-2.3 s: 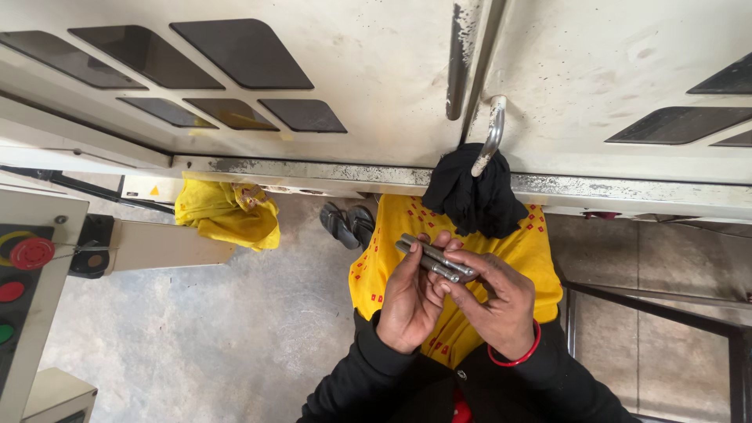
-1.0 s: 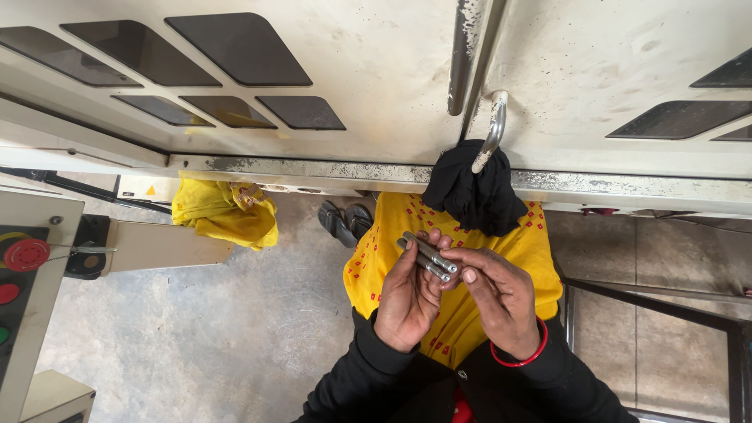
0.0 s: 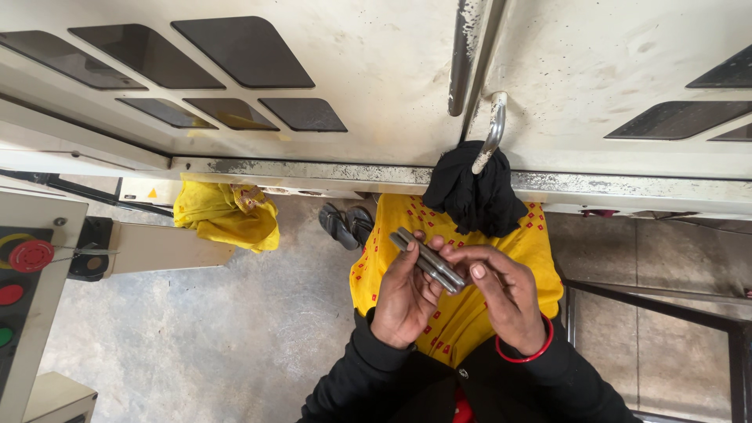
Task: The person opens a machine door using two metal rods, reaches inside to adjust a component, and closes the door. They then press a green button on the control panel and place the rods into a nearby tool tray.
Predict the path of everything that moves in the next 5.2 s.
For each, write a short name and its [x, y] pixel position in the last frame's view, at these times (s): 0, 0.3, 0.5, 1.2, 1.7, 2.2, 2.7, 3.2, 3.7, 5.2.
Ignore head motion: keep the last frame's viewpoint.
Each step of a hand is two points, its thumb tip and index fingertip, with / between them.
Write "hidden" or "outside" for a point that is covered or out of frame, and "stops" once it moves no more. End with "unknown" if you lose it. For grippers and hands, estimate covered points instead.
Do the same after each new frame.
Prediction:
steel rod blank: [424, 264] [431, 250] [409, 251] [373, 260] [443, 192] [355, 207] [406, 88] [429, 81] [432, 85] [297, 107]
steel rod blank: [432, 257] [442, 254] [497, 266] [498, 180] [509, 197] [539, 200] [515, 153] [505, 152] [506, 154] [511, 159]
cream sliding door with white handle: [294, 75] [294, 75] [294, 75] [294, 75] [294, 75] [294, 75] [283, 51] [286, 48] [286, 49] [190, 55]
cream sliding door with chrome handle: [611, 80] [611, 80] [611, 80] [611, 80] [611, 80] [611, 80] [671, 55] [668, 48] [661, 49] [657, 48]
black cloth: [474, 192] [474, 192] [474, 192] [456, 186] [475, 186] [459, 194] stops
left hand: [408, 241]/[423, 235] [443, 261]/[446, 243] [424, 252]/[438, 235] [400, 250]/[410, 252] [458, 188]/[454, 189] [376, 196]/[384, 186] [453, 76]/[497, 6] [478, 72]/[519, 74] [485, 78]/[518, 83] [321, 71]/[348, 52]
right hand: [478, 269]/[458, 258] [447, 293]/[444, 274] [467, 285]/[462, 274] [478, 184]/[480, 189] [486, 194]/[488, 193] [516, 188]/[510, 195] [502, 147]/[477, 137] [496, 153]/[474, 159] [496, 156]/[474, 163] [504, 160]/[482, 157]

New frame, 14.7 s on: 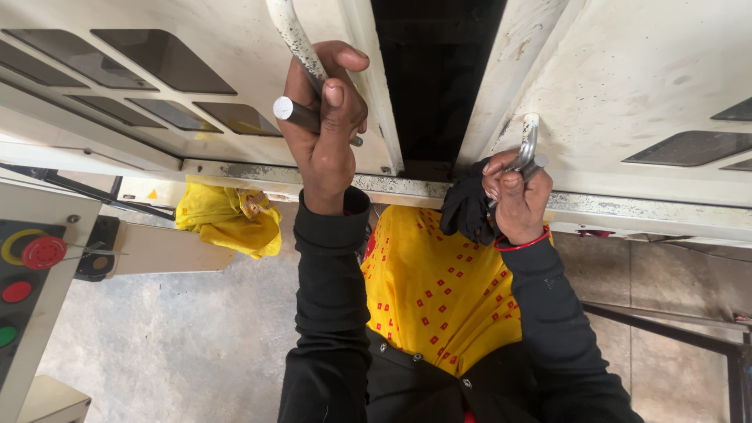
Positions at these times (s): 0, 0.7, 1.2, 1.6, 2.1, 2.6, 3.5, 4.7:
cream sliding door with white handle: [217, 68] [223, 64] [237, 64] [238, 63] [234, 63] [233, 65] [226, 66] [214, 63]

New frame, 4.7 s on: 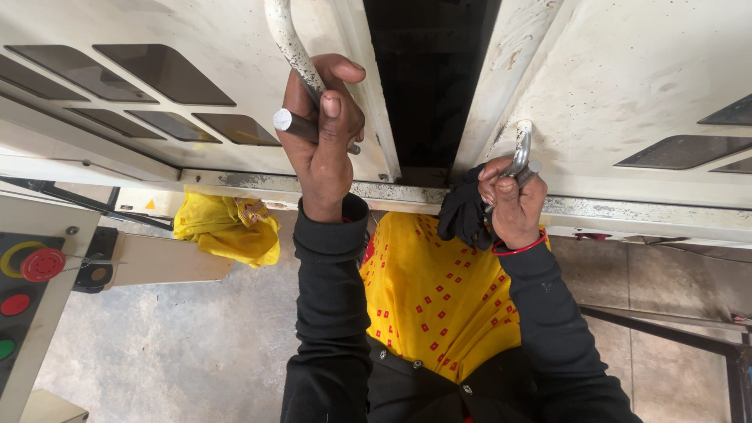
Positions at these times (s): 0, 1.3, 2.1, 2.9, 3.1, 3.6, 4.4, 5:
steel rod blank: [308, 129] [122, 121] [63, 146] [212, 158] [233, 159] [286, 164] [282, 169] [280, 170]
steel rod blank: [521, 180] [641, 185] hidden [392, 183] [393, 184] [301, 51] outside outside
cream sliding door with white handle: [216, 79] [11, 93] outside outside stops
cream sliding door with chrome handle: [642, 95] [706, 114] outside hidden hidden hidden hidden hidden
black cloth: [465, 210] [522, 218] outside hidden hidden hidden hidden hidden
shiny machined steel pin: hidden hidden outside outside [268, 13] [279, 151] [257, 142] [252, 139]
left hand: [332, 93]/[355, 79] [103, 78]/[133, 76] [53, 131]/[23, 118] outside [286, 14]/[282, 21] [287, 172]/[287, 148] [286, 165]/[277, 146] [286, 161]/[275, 147]
right hand: [507, 183]/[486, 177] [625, 181]/[605, 176] outside [405, 193]/[395, 167] [409, 194]/[397, 169] [326, 40]/[363, 15] [266, 16]/outside [263, 25]/outside

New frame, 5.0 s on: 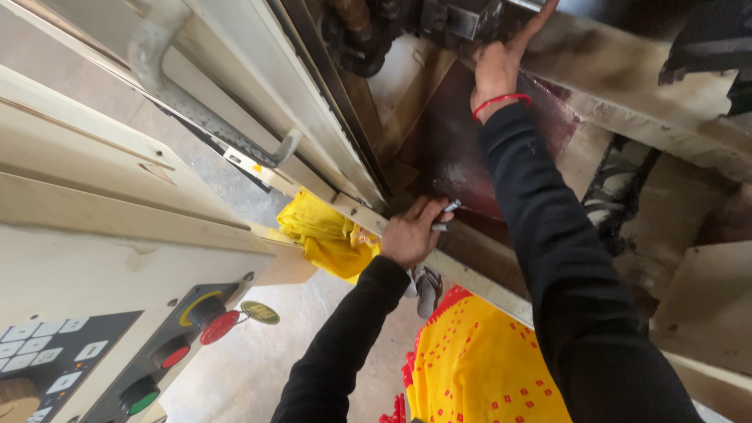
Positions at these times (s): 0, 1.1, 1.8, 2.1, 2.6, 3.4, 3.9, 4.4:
steel rod blank: [438, 228] [427, 216] [569, 328] outside outside outside hidden hidden
steel rod blank: [525, 5] outside [524, 2] hidden hidden hidden hidden hidden
shiny machined steel pin: [450, 208] [441, 201] [616, 348] outside outside outside outside outside
left hand: [448, 220]/[444, 201] [433, 212]/[433, 191] [608, 327]/[600, 302] outside outside outside outside outside
right hand: [486, 55]/outside outside [587, 346]/[599, 324] outside outside outside outside outside

